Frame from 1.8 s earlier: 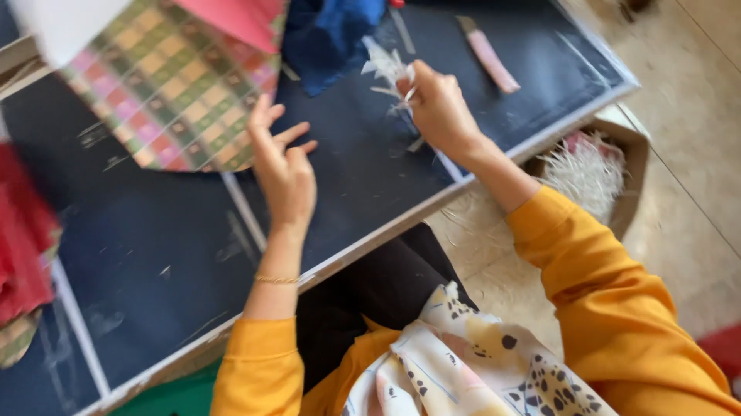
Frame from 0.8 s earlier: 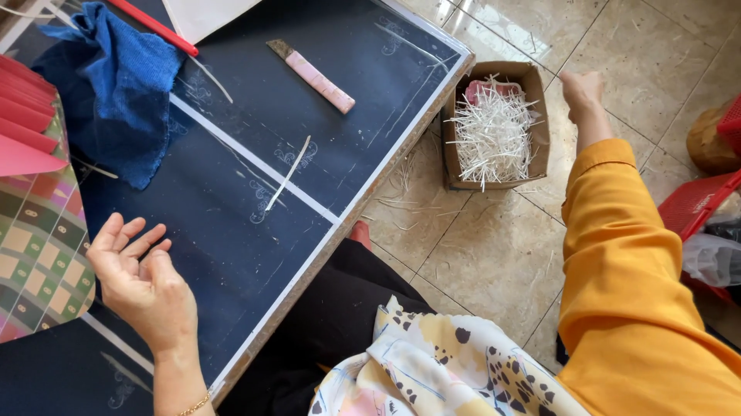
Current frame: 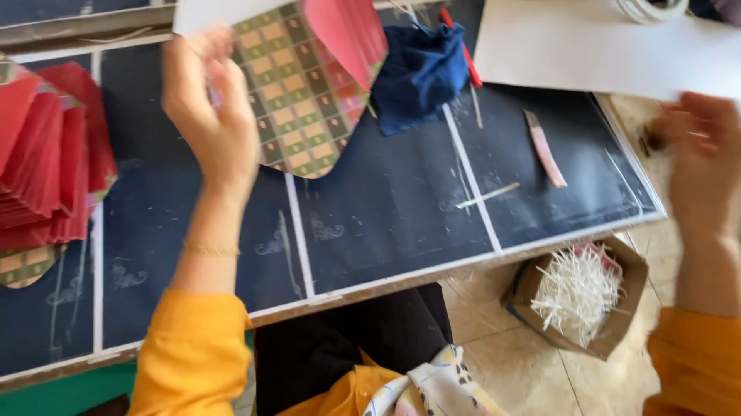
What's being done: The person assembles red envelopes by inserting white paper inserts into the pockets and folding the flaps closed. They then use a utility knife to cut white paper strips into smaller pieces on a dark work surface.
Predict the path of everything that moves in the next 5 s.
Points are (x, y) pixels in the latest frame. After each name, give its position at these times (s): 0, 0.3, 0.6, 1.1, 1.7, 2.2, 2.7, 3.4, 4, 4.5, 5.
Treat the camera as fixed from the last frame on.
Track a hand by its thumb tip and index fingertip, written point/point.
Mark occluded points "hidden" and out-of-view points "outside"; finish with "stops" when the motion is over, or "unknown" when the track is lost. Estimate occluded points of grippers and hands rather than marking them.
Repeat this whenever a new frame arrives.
stack of unfolded red envelopes with plaid lining: (299, 69) (277, 60) (294, 74) (307, 132) (310, 133) (312, 130) (321, 141) (322, 140) (327, 152) (324, 151) (333, 160)
left hand: (223, 65)/(233, 47) (170, 23)/(162, 36) (230, 63)/(195, 50) (270, 125)/(213, 70) (320, 156)/(284, 106) (321, 152)/(286, 103) (328, 163)/(293, 114) (330, 162)/(289, 107) (333, 170)/(304, 121) (337, 174)/(307, 113) (340, 184)/(313, 123)
right hand: (672, 114)/(676, 101) outside (316, 36)/(334, 36) (340, 129)/(341, 82) (338, 58)/(344, 58) (337, 58)/(351, 63) (337, 45)/(346, 53) (326, 33)/(325, 28) (324, 45)/(341, 60) (325, 31)/(339, 35) (330, 65)/(350, 69)

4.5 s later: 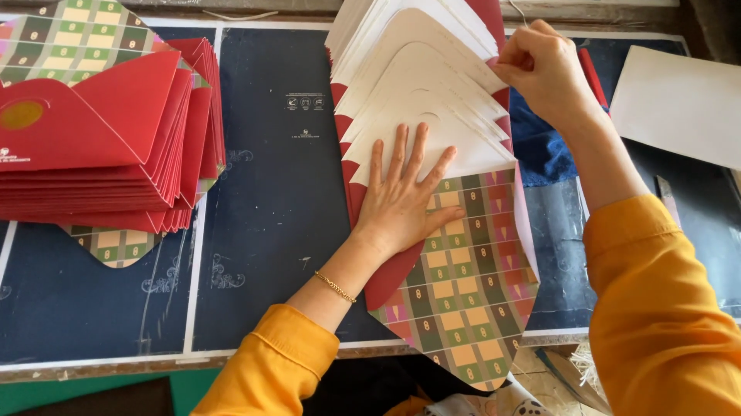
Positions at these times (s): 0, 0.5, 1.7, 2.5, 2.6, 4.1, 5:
stack of unfolded red envelopes with plaid lining: (426, 173) (431, 184) (430, 190) (431, 196) (432, 196) (435, 203) (432, 204)
left hand: (464, 214)/(455, 145) (468, 226)/(457, 156) (469, 230)/(454, 170) (474, 247)/(455, 187) (475, 248)/(460, 173) (477, 264)/(465, 179) (478, 244)/(475, 175)
right hand: (494, 60)/(514, 70) (478, 93)/(506, 105) (483, 59)/(490, 52) (481, 67)/(498, 80) (484, 63)/(493, 65) (473, 54)/(490, 71) (483, 34)/(495, 40)

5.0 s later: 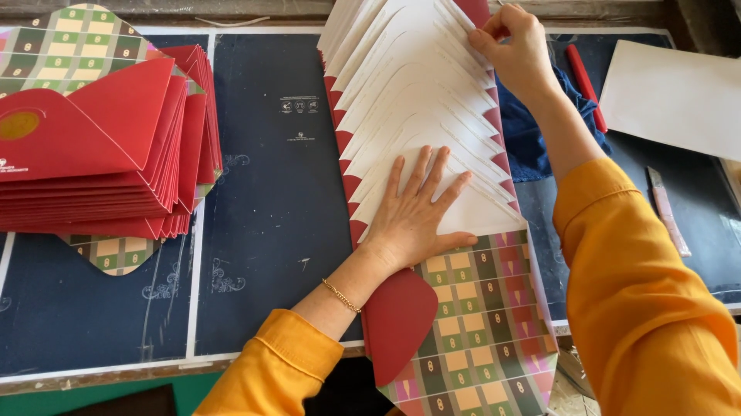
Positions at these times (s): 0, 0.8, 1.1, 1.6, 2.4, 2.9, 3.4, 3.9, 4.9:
stack of unfolded red envelopes with plaid lining: (428, 202) (419, 195) (420, 183) (419, 188) (419, 188) (419, 188) (419, 188) (425, 202) (436, 210)
pink-handled knife: (667, 211) (667, 211) (667, 211) (667, 211) (667, 211) (667, 211) (667, 211) (667, 211) (636, 212)
left hand: (475, 239)/(469, 171) (478, 244)/(475, 174) (478, 247)/(479, 175) (477, 248)/(483, 179) (478, 248)/(483, 179) (477, 248)/(481, 179) (479, 250)/(469, 180) (483, 266)/(483, 227) (496, 332)/(500, 278)
right hand: (472, 32)/(483, 38) (477, 42)/(498, 58) (503, 76)/(505, 73) (522, 143)/(524, 139) (517, 144)/(520, 138) (515, 145)/(519, 138) (532, 157)/(532, 140) (498, 280)/(500, 250) (642, 210)/(647, 206)

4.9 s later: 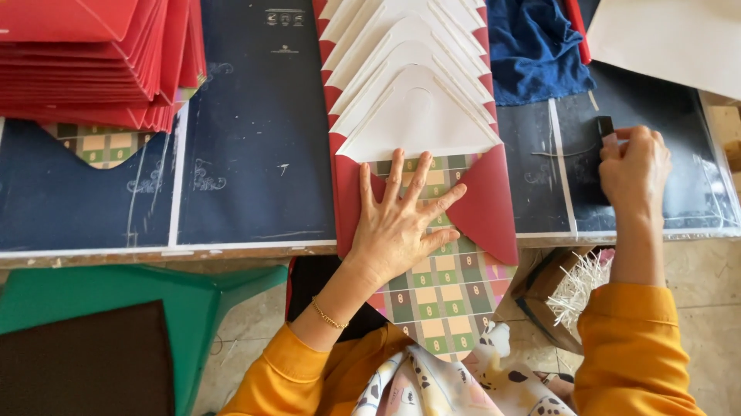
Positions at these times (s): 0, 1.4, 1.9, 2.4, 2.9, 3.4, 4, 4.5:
pink-handled knife: (609, 142) (482, 134) (487, 89) (481, 67) (468, 61) (465, 39) hidden hidden
bunch of white tape backing strips: hidden (462, 101) (462, 74) (457, 48) (447, 41) (442, 22) outside outside
left hand: (458, 235)/(465, 182) (459, 235)/(458, 191) (454, 214)/(452, 191) stops
right hand: (615, 140)/(621, 137) (493, 150)/(485, 115) (501, 113)/(493, 80) (493, 83)/(487, 54) (483, 75)/(475, 40) (482, 47)/(471, 20) (481, 5)/outside outside

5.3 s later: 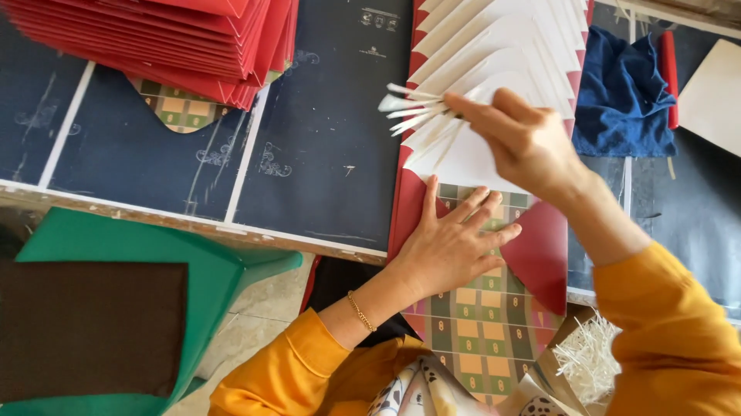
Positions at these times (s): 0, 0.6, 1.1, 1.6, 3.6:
pink-handled knife: (461, 114) (465, 108) (495, 63) (473, 56) hidden
bunch of white tape backing strips: (419, 112) (438, 106) (460, 57) (442, 65) hidden
right hand: (472, 132)/(445, 115) (489, 120)/(463, 99) (524, 81)/(494, 61) (499, 74)/(468, 55) outside

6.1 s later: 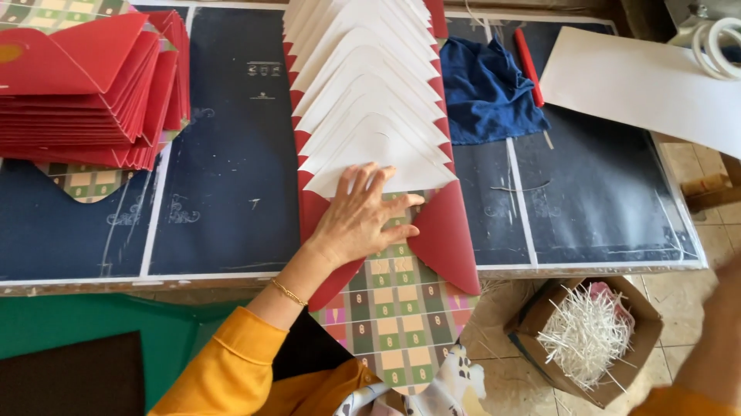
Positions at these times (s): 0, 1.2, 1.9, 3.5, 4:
pink-handled knife: hidden (413, 35) (414, 13) hidden hidden

